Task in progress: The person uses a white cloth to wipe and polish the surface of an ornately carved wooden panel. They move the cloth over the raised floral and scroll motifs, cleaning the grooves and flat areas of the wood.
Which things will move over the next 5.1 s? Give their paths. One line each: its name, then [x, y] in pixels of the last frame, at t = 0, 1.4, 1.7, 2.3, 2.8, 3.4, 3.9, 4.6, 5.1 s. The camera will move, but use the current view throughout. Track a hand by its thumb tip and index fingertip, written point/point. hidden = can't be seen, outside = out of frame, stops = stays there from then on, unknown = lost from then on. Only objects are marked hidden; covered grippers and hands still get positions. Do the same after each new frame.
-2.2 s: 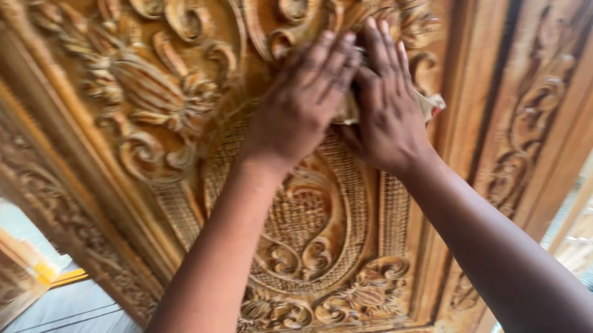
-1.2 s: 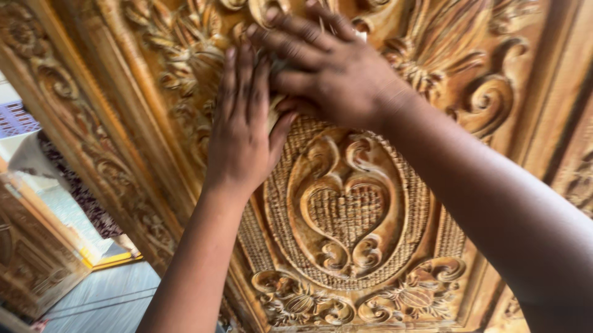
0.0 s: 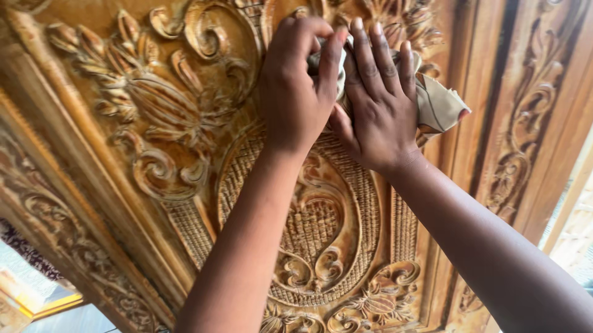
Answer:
white cloth: [385, 85] [293, 68] [384, 55] [476, 183] [451, 313] [261, 280] [197, 234] [249, 115] [360, 151]
left hand: [339, 31]/[326, 36] [331, 99]/[298, 29] [449, 92]/[472, 10] [501, 190]/[520, 169] [455, 311]/[449, 283] [248, 315]/[238, 282] [191, 267]/[157, 230] [248, 132]/[228, 80] [361, 189]/[366, 137]
right hand: [334, 103]/[344, 44] [329, 94]/[317, 60] [465, 79]/[463, 44] [515, 197]/[521, 174] outside/[463, 296] [267, 302]/[252, 286] [210, 261]/[179, 237] [261, 117]/[240, 90] [360, 169]/[371, 136]

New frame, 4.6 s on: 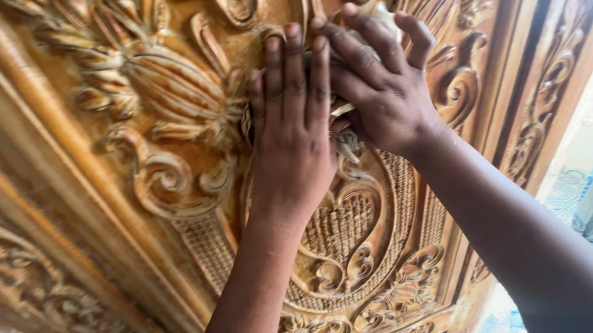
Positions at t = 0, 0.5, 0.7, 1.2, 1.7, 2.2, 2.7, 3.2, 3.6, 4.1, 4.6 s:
white cloth: [324, 88] [436, 124] [450, 183] [396, 281] [315, 318] [240, 303] [297, 298] [346, 294] [428, 241] [474, 213] [416, 267]
left hand: [316, 111]/[317, 38] [442, 166]/[457, 104] [439, 216]/[469, 176] [395, 305]/[404, 279] outside/[308, 327] [221, 332]/[217, 317] unknown
right hand: [331, 91]/[313, 56] [429, 145]/[443, 106] [446, 199]/[453, 174] [397, 298]/[399, 277] outside/[313, 327] outside/[226, 313] unknown

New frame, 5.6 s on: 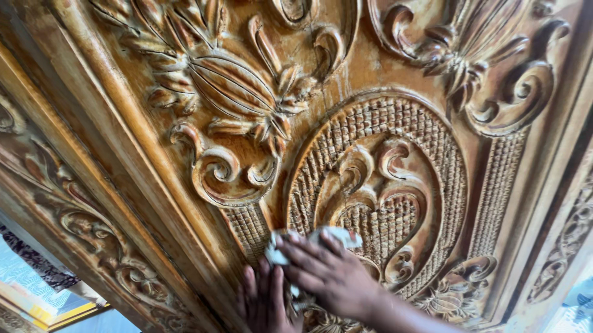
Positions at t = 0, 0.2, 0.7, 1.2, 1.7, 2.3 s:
white cloth: [304, 254] [310, 210] [448, 105] [487, 221] [406, 277] [337, 233]
left hand: [296, 296]/[275, 270] [301, 247]/[271, 217] [458, 147]/[447, 77] [502, 257]/[498, 210] [400, 304]/[407, 282] [332, 261]/[311, 222]
right hand: [307, 290]/[282, 268] [311, 242]/[284, 214] [448, 125]/[463, 79] [474, 242]/[489, 213] [396, 298]/[401, 275] [344, 252]/[314, 221]

